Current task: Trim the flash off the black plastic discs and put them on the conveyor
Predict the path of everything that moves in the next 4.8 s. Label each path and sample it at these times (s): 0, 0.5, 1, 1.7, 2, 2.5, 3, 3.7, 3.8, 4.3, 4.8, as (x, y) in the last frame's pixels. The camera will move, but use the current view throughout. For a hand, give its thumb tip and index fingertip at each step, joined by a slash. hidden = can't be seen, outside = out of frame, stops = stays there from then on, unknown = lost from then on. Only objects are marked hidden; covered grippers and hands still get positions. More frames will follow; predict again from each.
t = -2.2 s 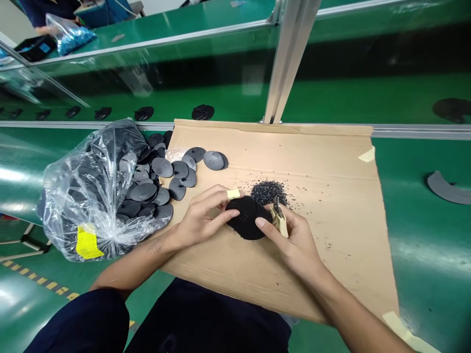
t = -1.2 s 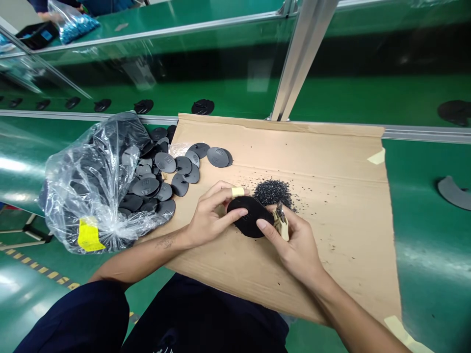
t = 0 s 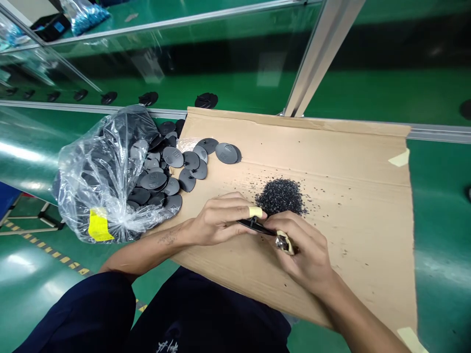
black plastic disc: (257, 227) (254, 230) (254, 234) (252, 225) (252, 232) (248, 243) (260, 221) (253, 218) stops
yellow-handled cutters: (283, 242) (285, 242) (284, 246) (292, 243) (293, 243) (282, 246) (295, 241) (281, 224) (281, 224) (282, 226) (280, 218)
left hand: (258, 229)/(272, 215) (258, 232)/(271, 217) (257, 237)/(271, 222) (258, 234)/(267, 220) (256, 224)/(260, 222) (256, 235)/(256, 236) (259, 249)/(274, 214) (254, 223)/(267, 212) (254, 223)/(269, 213) (256, 227)/(270, 216) (250, 216)/(265, 212)
right hand: (272, 230)/(264, 229) (270, 232)/(263, 230) (268, 233)/(262, 235) (275, 230)/(269, 228) (272, 231)/(269, 232) (265, 235)/(264, 238) (273, 225)/(275, 228) (278, 217)/(271, 211) (278, 216)/(271, 212) (288, 216)/(276, 214) (287, 212)/(277, 208)

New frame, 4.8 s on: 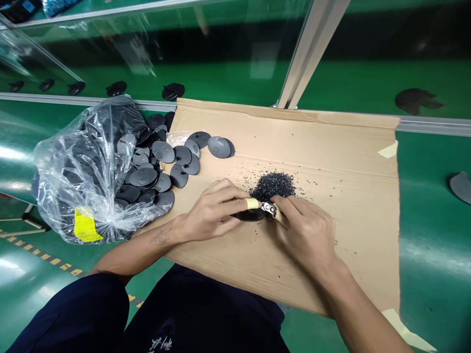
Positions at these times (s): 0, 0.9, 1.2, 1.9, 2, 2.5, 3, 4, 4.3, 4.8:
black plastic disc: (249, 213) (246, 204) (245, 203) (246, 217) (246, 217) (247, 221) (247, 214) (249, 206) (237, 226) (225, 61)
yellow-handled cutters: (274, 211) (302, 212) (287, 201) (273, 213) (272, 213) (272, 219) (276, 211) (263, 231) (256, 238) (284, 204)
left hand: (244, 210)/(258, 205) (238, 199)/(246, 197) (240, 203)/(251, 193) (242, 210)/(253, 204) (243, 211)/(253, 205) (244, 213)/(254, 209) (245, 215)/(256, 206) (233, 191)/(252, 202) (234, 219)/(242, 216) (228, 74)/(228, 73)
right hand: (280, 205)/(271, 201) (269, 216)/(288, 190) (282, 200)/(278, 178) (272, 207)/(272, 197) (273, 207)/(272, 198) (278, 209)/(273, 203) (275, 208)/(270, 199) (261, 226)/(257, 214) (265, 228)/(254, 223) (294, 202)/(286, 193)

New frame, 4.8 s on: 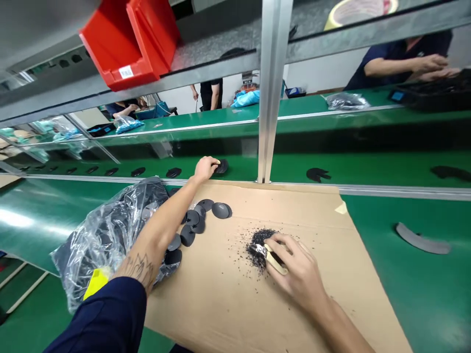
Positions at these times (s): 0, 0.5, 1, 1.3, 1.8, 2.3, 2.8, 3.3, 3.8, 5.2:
black plastic disc: (220, 167) (214, 179) stops
yellow-handled cutters: (267, 254) (269, 251) (301, 236) (323, 227) (330, 229) (315, 223) (306, 223) (316, 223) (292, 224) (291, 225)
heap of black plastic trimmings: (262, 245) (262, 245) (262, 245) (262, 245) (270, 249) (262, 251) (263, 252) (260, 250) (263, 252) (266, 254)
right hand: (274, 252)/(267, 244) (272, 249)/(266, 241) (286, 232)/(290, 221) (313, 224)/(309, 219) (321, 217)/(319, 217) (302, 215)/(304, 220) (294, 217)/(297, 222) (304, 216)/(304, 222) (282, 220)/(280, 224) (282, 222)/(282, 227)

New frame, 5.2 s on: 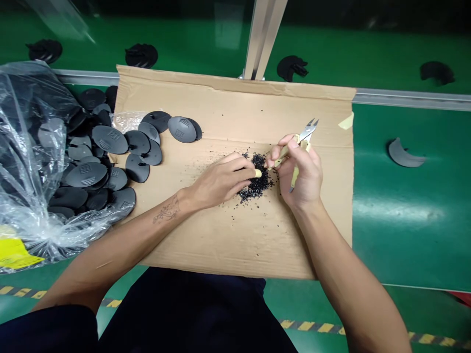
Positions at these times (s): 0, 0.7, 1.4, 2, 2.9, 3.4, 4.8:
left hand: (251, 179)/(256, 177) (252, 178)/(248, 174) (254, 174)/(249, 174) (253, 170)/(255, 168) (254, 175)/(246, 176) (246, 166)/(248, 173) (251, 177)/(246, 173)

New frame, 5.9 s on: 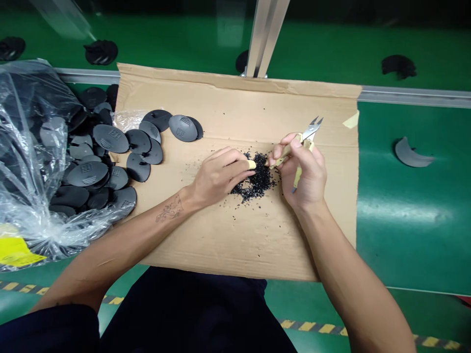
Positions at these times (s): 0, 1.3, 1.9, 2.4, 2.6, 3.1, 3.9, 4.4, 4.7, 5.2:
yellow-handled cutters: (305, 139) (305, 139) (337, 132) (337, 136) (335, 136) (336, 135) (334, 135) stops
heap of black plastic trimmings: (254, 177) (253, 178) (262, 181) (257, 185) (259, 186) (263, 184) (262, 170) (264, 170) (269, 172) (268, 172)
left hand: (256, 171)/(252, 170) (255, 170)/(253, 169) (272, 192)/(270, 182) (283, 186)/(266, 178) (284, 186)/(266, 178) (286, 175)/(263, 183) (265, 100)/(244, 142) (263, 90)/(249, 139) (265, 72)/(253, 134) (265, 85)/(253, 137)
right hand: (290, 135)/(286, 143) (289, 136)/(286, 143) (330, 120)/(314, 134) (329, 121)/(315, 133) (325, 122)/(313, 134) (328, 120)/(314, 134) (325, 118)/(318, 130) stops

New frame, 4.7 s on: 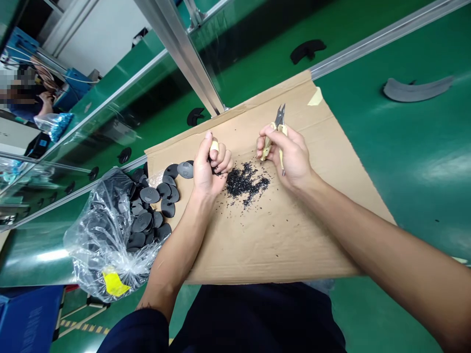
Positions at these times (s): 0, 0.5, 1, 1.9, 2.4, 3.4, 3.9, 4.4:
heap of black plastic trimmings: (234, 177) (235, 178) (239, 179) (244, 182) stops
left hand: (204, 122)/(214, 158) (210, 127)/(216, 159) (225, 135)/(226, 168) (243, 156)/(249, 169) (250, 155)/(241, 179) (248, 159)/(250, 169) (197, 150)/(231, 137) (233, 158)/(231, 148)

